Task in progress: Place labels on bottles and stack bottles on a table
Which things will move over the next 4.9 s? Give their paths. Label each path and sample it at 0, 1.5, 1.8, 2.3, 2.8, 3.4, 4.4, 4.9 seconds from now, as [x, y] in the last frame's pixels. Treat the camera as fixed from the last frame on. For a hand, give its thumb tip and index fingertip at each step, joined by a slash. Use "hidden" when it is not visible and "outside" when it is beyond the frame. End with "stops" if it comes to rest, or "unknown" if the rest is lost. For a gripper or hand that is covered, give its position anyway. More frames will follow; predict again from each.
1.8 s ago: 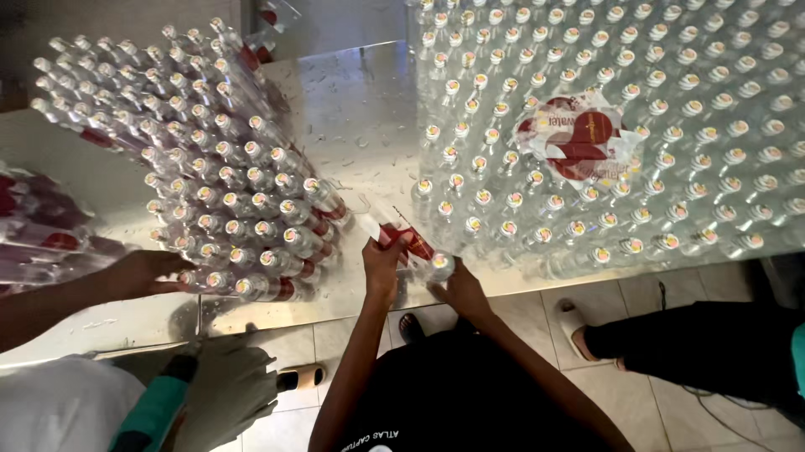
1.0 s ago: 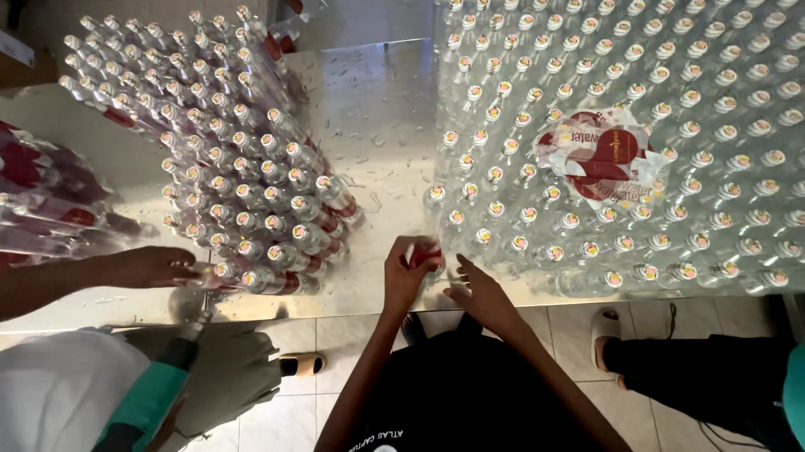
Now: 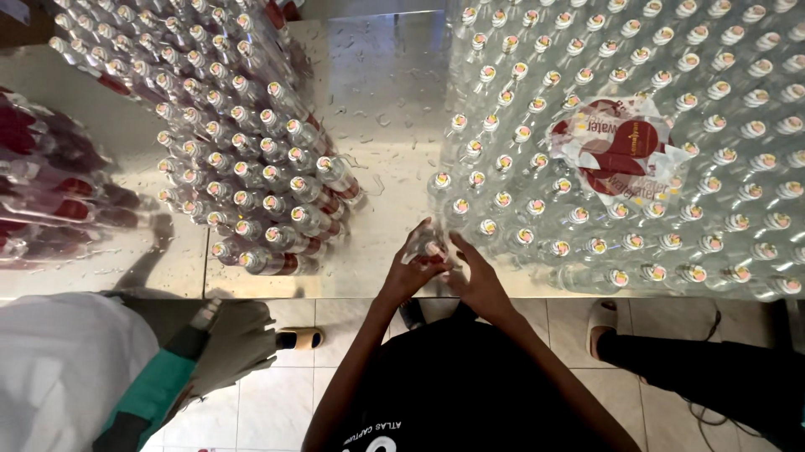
clear capped bottle: [434, 261] [433, 256] [432, 255] [378, 209] [363, 144] [330, 152] [304, 137] [304, 137]
red and white sleeve label: [433, 252] [434, 267] [432, 266] [381, 221] [364, 162] hidden hidden hidden
left hand: [454, 268]/[429, 216] [444, 267]/[421, 237] [442, 266]/[421, 235] [377, 279]/[355, 257] [348, 206]/[336, 191] [345, 271]/[299, 276] [296, 251]/[234, 279] [292, 262]/[238, 277]
right hand: [442, 276]/[452, 233] [428, 270]/[435, 239] [428, 269]/[435, 239] [368, 223]/[385, 198] [357, 168]/[372, 144] [322, 184]/[326, 149] [311, 246]/[322, 183] [299, 251]/[319, 196]

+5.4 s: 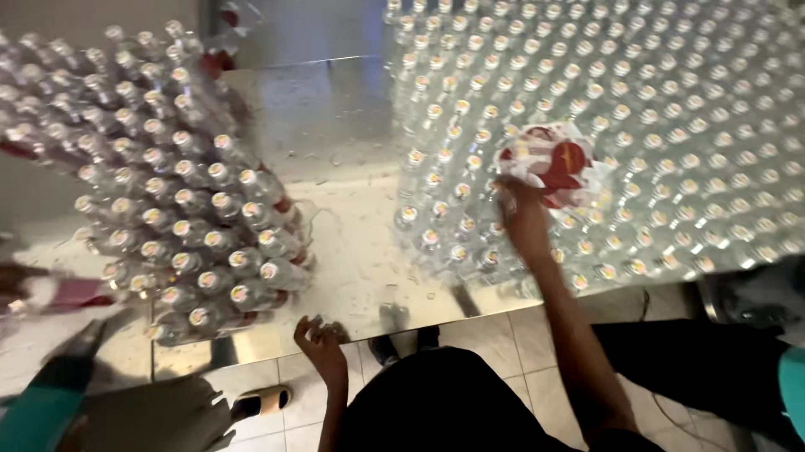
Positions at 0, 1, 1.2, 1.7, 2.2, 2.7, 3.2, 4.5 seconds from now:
clear capped bottle: hidden hidden [498, 264] [446, 277] [401, 282] [396, 283] [400, 283] [401, 278]
red and white sleeve label: [522, 182] [442, 258] [415, 266] [374, 270] [360, 268] [386, 274] [398, 282] [403, 290]
left hand: [324, 330]/[304, 319] [446, 267]/[435, 242] [402, 267]/[408, 261] [371, 267]/[363, 268] [363, 264]/[346, 255] [405, 277]/[380, 255] [414, 287]/[391, 257] [406, 295]/[387, 260]
right hand: [494, 203]/[495, 182] [451, 257]/[451, 245] [435, 288]/[430, 271] [432, 277]/[443, 259] [398, 288]/[404, 253] [405, 279]/[407, 263] [412, 284]/[413, 268] [393, 298]/[398, 264]

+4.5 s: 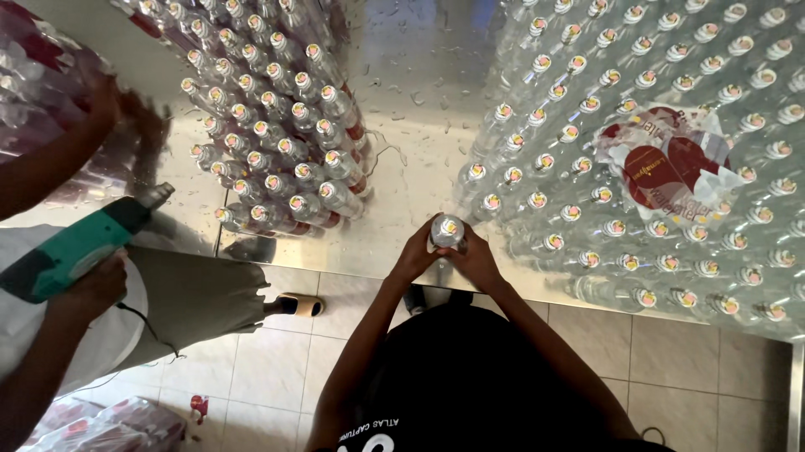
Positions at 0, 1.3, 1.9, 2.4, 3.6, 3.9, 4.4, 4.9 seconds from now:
clear capped bottle: [448, 234] [302, 238] stops
red and white sleeve label: [447, 246] hidden [322, 240] stops
red and white sleeve label: hidden hidden [685, 187] [454, 251] [442, 213] [450, 214] [457, 225] [456, 226]
left hand: [448, 253]/[440, 212] [325, 256]/[293, 248] [364, 262]/[338, 256] [428, 227]/[461, 213] [448, 217]/[428, 195] [467, 221]/[446, 191] [476, 237]/[458, 191] [470, 243]/[455, 195]
right hand: [434, 250]/[450, 220] [430, 239]/[424, 213] [658, 197]/[667, 184] [480, 263]/[468, 272] [468, 231]/[486, 197] [465, 225]/[468, 210] [470, 239]/[473, 222] [461, 245]/[476, 205]

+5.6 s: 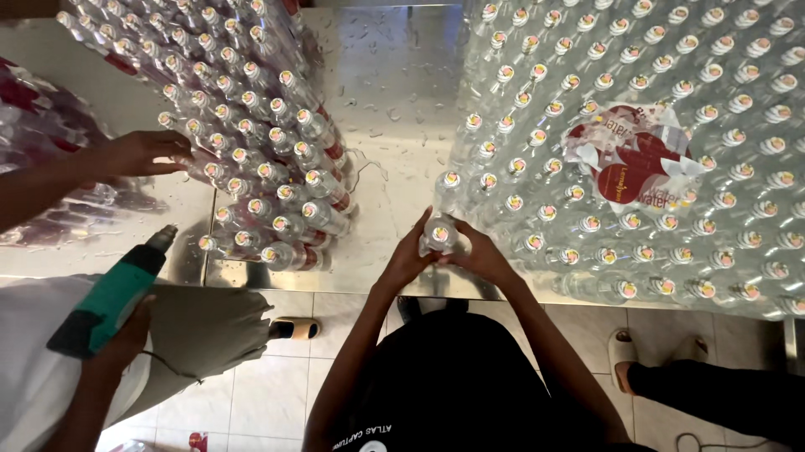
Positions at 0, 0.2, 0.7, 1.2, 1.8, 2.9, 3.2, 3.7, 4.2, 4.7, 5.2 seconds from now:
clear capped bottle: [439, 237] [439, 239] [437, 241] [435, 239] [435, 237] [311, 248] stops
red and white sleeve label: [438, 244] [439, 250] [438, 252] [433, 251] [433, 247] [355, 253] [335, 254] [335, 254] [335, 254] [335, 254] hidden
red and white sleeve label: hidden hidden hidden hidden hidden hidden hidden [636, 184] [640, 177] [428, 206] [384, 213]
left hand: [445, 257]/[430, 205] [441, 258]/[433, 215] [439, 258]/[432, 221] [433, 264]/[420, 221] [427, 237]/[425, 214] [309, 267]/[320, 261] [357, 266]/[362, 259] [409, 254]/[421, 247] [424, 246]/[437, 240] [446, 221]/[434, 197] [389, 219]/[377, 205]
right hand: [437, 262]/[445, 216] [431, 260]/[441, 225] [428, 261]/[435, 228] [425, 264]/[439, 217] [424, 256]/[438, 217] [404, 237]/[407, 203] [598, 154]/[610, 149] [630, 191]/[637, 155] [654, 191]/[656, 164] [437, 234]/[432, 209] [438, 193]/[450, 176]

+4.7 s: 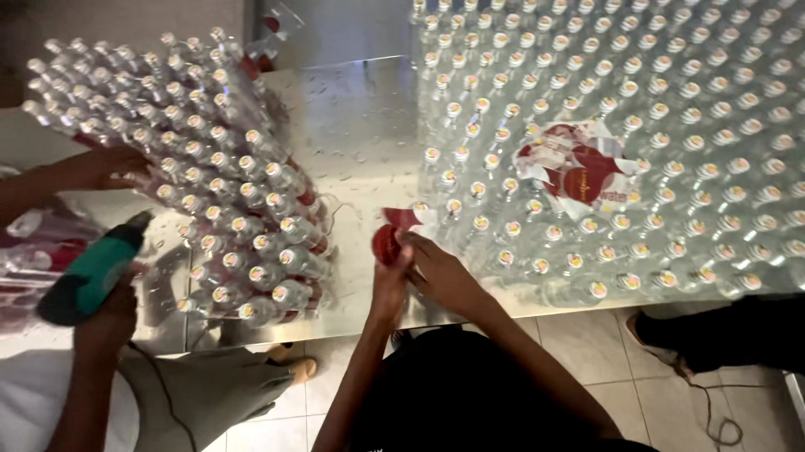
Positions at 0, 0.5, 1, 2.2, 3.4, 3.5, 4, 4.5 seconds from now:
clear capped bottle: [421, 213] [415, 218] [399, 264] [395, 268] [395, 264] [393, 265] [398, 265] [401, 267]
red and white sleeve label: [396, 236] [351, 251] [345, 244] [363, 236] [386, 257] [388, 260] [396, 275] [401, 280]
left hand: [414, 247]/[401, 227] [362, 253]/[350, 242] [362, 247]/[346, 240] [399, 243]/[370, 234] [412, 270]/[384, 227] [415, 271]/[385, 227] [420, 277]/[391, 232] [416, 283]/[393, 243]
right hand: [408, 261]/[400, 238] [406, 224]/[415, 207] [403, 273]/[400, 246] [396, 252]/[393, 234] [392, 279]/[393, 224] [394, 277]/[395, 225] [398, 292]/[400, 233] [397, 289]/[401, 252]

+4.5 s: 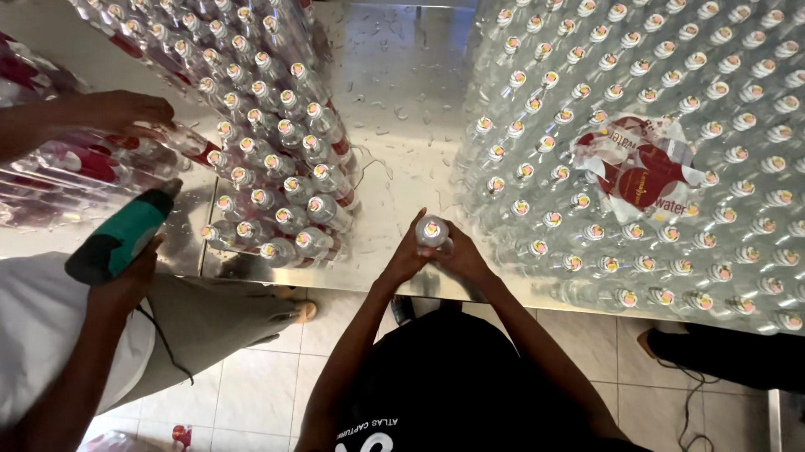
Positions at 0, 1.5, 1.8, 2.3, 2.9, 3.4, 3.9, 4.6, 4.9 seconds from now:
clear capped bottle: [431, 235] [353, 234] [338, 235] stops
red and white sleeve label: [430, 249] [365, 245] [348, 244] [354, 239] stops
clear capped bottle: hidden hidden hidden hidden [583, 273] [583, 273] [583, 273] [482, 257] [464, 255]
red and white sleeve label: hidden hidden hidden [644, 181] [629, 187] [483, 245] [444, 235] [423, 221] [424, 219]
left hand: [439, 254]/[424, 208] [369, 268]/[363, 258] [352, 259]/[355, 252] [397, 263]/[400, 261] [485, 236]/[495, 241] [478, 238]/[482, 223] [452, 240]/[440, 221] [427, 213]/[423, 217] [429, 216]/[422, 213]
right hand: [421, 256]/[432, 219] [360, 240]/[367, 225] [392, 235]/[393, 205] [635, 214]/[641, 194] [609, 210]/[619, 206] [494, 276]/[485, 273] [489, 273]/[519, 267] [463, 268]/[485, 239] [456, 275]/[473, 243]

